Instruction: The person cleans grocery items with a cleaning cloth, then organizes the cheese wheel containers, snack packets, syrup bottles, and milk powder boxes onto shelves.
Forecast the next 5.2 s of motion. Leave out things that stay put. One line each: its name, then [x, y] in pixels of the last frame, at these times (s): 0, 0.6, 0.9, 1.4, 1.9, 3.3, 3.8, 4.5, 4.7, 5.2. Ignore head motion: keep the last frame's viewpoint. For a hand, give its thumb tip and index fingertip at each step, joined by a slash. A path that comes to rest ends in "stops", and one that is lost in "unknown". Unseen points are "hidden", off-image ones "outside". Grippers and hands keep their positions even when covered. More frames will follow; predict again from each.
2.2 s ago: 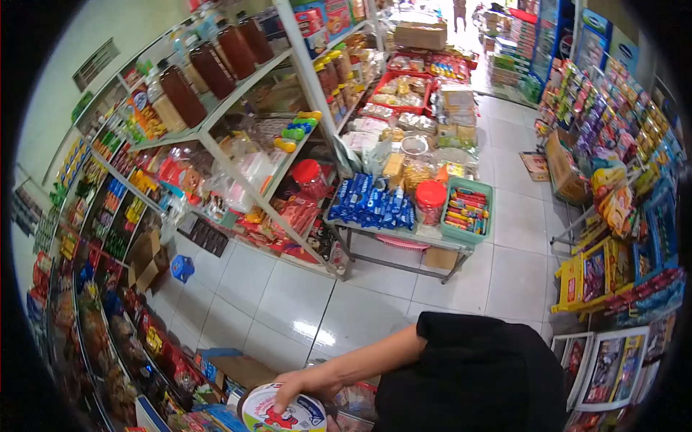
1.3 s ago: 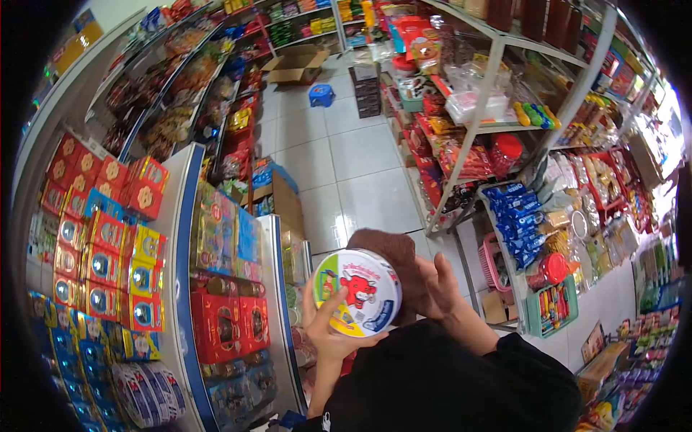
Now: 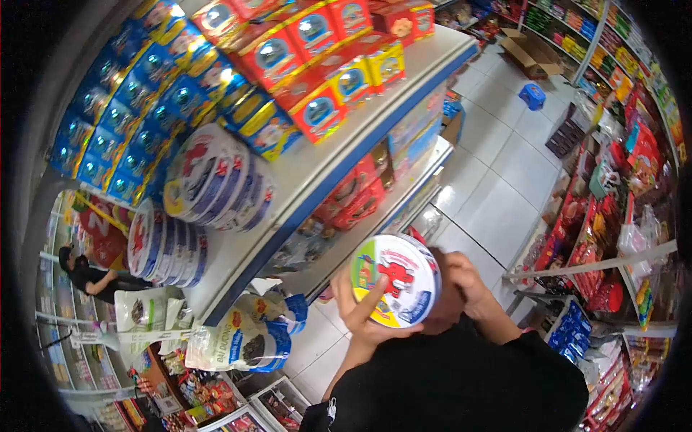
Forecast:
round Laughing Cow cheese box: [395, 281] [360, 292] [353, 276] [350, 287] [343, 283] [358, 272] [371, 278] [376, 277] [370, 271] [381, 253]
brown cleaning cloth: [446, 294] [368, 288] [343, 254] [352, 262] [353, 254] [395, 264] [406, 268] [412, 269] [377, 239] [371, 221]
left hand: [426, 325]/[392, 277] [393, 308]/[346, 270] [389, 286]/[316, 292] [388, 278]/[323, 308] [387, 264]/[322, 312] [390, 258]/[324, 275] [385, 273]/[349, 286] [387, 280]/[352, 287] [412, 268]/[337, 282] [412, 261]/[342, 268]
right hand: [439, 272]/[423, 267] [387, 296]/[380, 290] [360, 261]/[349, 256] [362, 264]/[349, 265] [365, 260]/[356, 255] [369, 254]/[364, 269] [374, 260]/[375, 278] [378, 258]/[376, 273] [365, 236]/[357, 252] [376, 224]/[355, 228]

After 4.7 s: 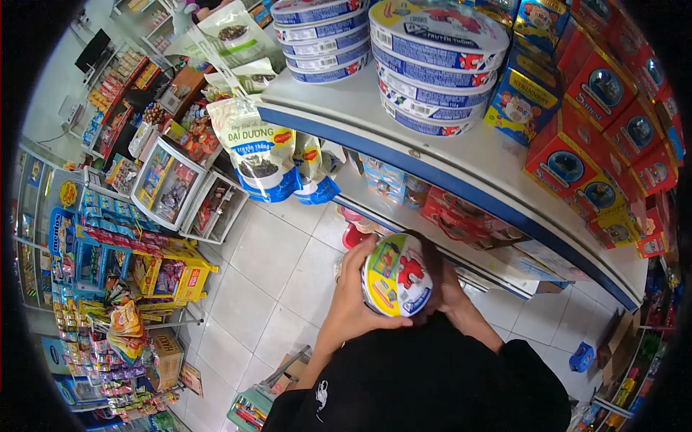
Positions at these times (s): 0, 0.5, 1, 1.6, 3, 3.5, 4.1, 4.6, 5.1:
round Laughing Cow cheese box: [397, 276] [421, 282] [392, 257] [249, 4] outside stops
brown cleaning cloth: [430, 265] [451, 255] [456, 255] [410, 293] [413, 291] stops
left hand: [411, 320]/[373, 244] [418, 315]/[392, 246] [420, 300]/[361, 223] [322, 39]/[191, 32] [326, 5]/outside [339, 13]/[259, 2] [333, 19]/[270, 2] [341, 18]/outside [340, 20]/outside
right hand: [431, 252]/[410, 244] [450, 263]/[437, 239] [453, 239]/[445, 228] [410, 297]/[410, 282] [409, 289]/[409, 278] [410, 286]/[411, 275] stops

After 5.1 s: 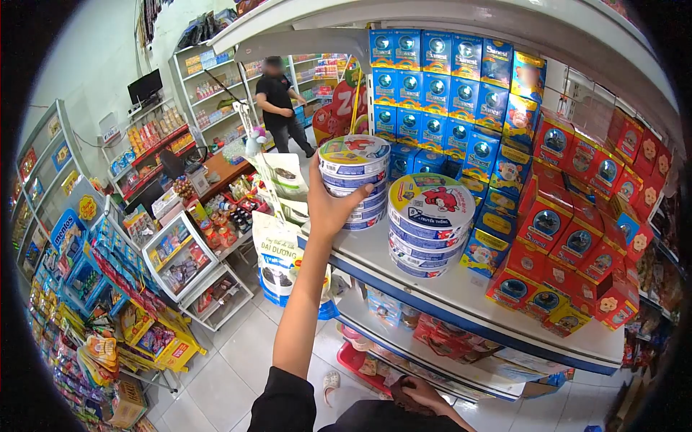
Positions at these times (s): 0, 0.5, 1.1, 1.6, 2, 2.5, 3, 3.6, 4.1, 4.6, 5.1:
brown cleaning cloth: [404, 394] [404, 394] [405, 393] [414, 387] [359, 353] [362, 329] [376, 347] [379, 351] [380, 351] [382, 346] [377, 351]
left hand: [368, 187]/[325, 152] [368, 188]/[318, 151] [370, 190]/[320, 156] [376, 202]/[332, 154] [368, 195]/[331, 156] [368, 197]/[320, 159] [376, 198]/[319, 163] [371, 210]/[336, 181] [371, 212]/[332, 187] [371, 213]/[335, 179] [373, 215]/[336, 182]
right hand: [400, 389]/[400, 384] [402, 387]/[402, 384] [402, 386]/[401, 383] [409, 386]/[408, 375] [366, 370]/[367, 354] [370, 344]/[369, 330] [389, 350]/[380, 340] [392, 358]/[386, 348] [393, 355]/[386, 346] [392, 357]/[387, 344] [386, 364]/[378, 353]

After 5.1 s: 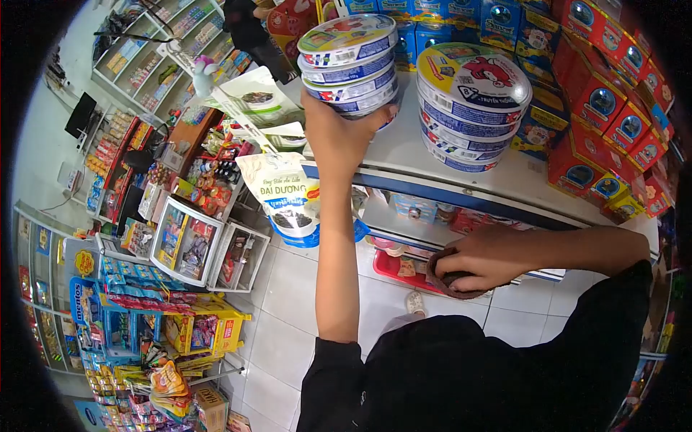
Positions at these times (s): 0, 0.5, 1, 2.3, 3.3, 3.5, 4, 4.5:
brown cleaning cloth: [446, 273] [445, 277] [447, 279] [449, 284] [451, 290] [451, 289] [453, 289] [455, 284]
left hand: [392, 108]/[328, 82] [392, 110]/[332, 88] [391, 111]/[331, 87] [381, 92]/[314, 85] [374, 77]/[297, 60] [377, 79]/[297, 57] [359, 61]/[318, 49] [341, 61]/[312, 53]
right hand: [461, 287]/[445, 275] [462, 289]/[449, 277] [462, 291]/[454, 279] [463, 296]/[454, 283] [464, 299]/[454, 289] [465, 300]/[457, 289] [466, 296]/[460, 286] [467, 287]/[460, 279]

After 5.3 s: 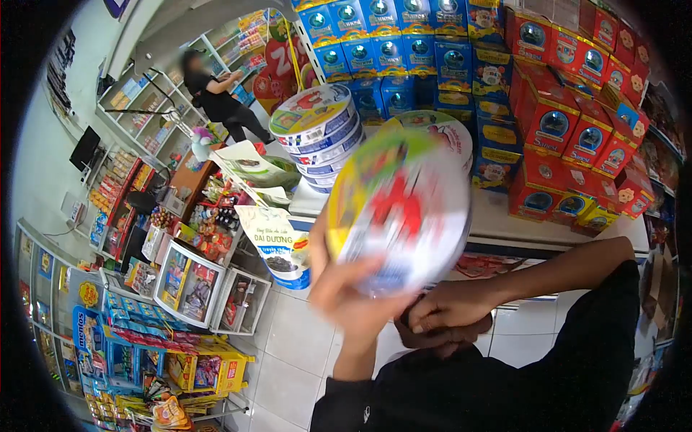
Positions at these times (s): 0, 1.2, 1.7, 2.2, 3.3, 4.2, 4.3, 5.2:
round Laughing Cow cheese box: [398, 214] [400, 308] [412, 337] [449, 335] [418, 322] [394, 310] [381, 295] [315, 101]
brown cleaning cloth: [424, 332] [443, 295] [415, 311] [407, 318] [401, 267] [456, 310] [458, 309] [425, 297]
left hand: [406, 258]/[378, 255] [338, 329]/[357, 264] [349, 319]/[388, 276] [397, 322]/[423, 286] [385, 329]/[385, 295] [426, 335]/[366, 298] [418, 328]/[368, 293] [345, 116]/[292, 97]
right hand: [422, 326]/[422, 326] [411, 309]/[412, 280] [426, 331]/[410, 326] [421, 336]/[394, 331] [420, 294]/[414, 278] [405, 254]/[391, 289] [413, 241]/[393, 279] [403, 270]/[407, 291]

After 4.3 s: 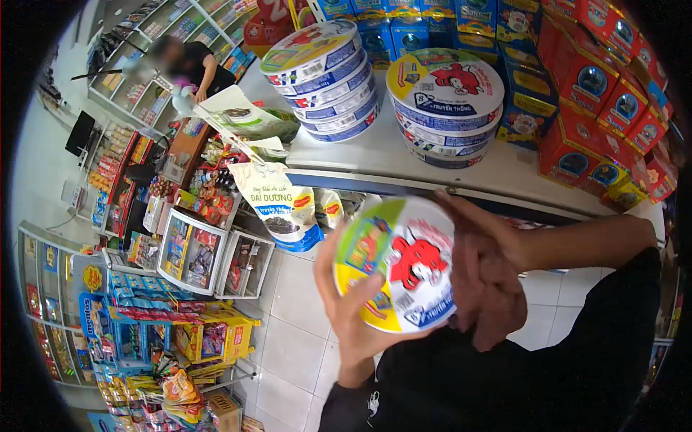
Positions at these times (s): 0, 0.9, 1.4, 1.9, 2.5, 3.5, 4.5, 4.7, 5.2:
round Laughing Cow cheese box: [398, 265] [313, 33] [313, 32] [311, 31] [311, 33] [317, 30] [314, 29] [310, 33] [306, 35]
brown cleaning cloth: [487, 283] [445, 265] [449, 272] [451, 275] [452, 276] stops
stack of round cheese boxes: [322, 82] [322, 82] [322, 82] [322, 82] [322, 82] [322, 82] [322, 82] [341, 91] [338, 91]
left hand: [439, 304]/[383, 264] [351, 47]/[286, 32] [343, 48]/[288, 35] [345, 43]/[288, 32] [345, 51]/[288, 31] [352, 41]/[289, 32] [356, 48]/[281, 25] [348, 67]/[267, 35] [338, 71]/[261, 44]
right hand: [435, 198]/[409, 243] [421, 232]/[423, 257] [423, 245]/[433, 263] [423, 253]/[434, 259] [425, 259]/[440, 266] [425, 262]/[436, 274] [423, 260]/[438, 274] [424, 260]/[438, 273] [426, 266]/[432, 274]

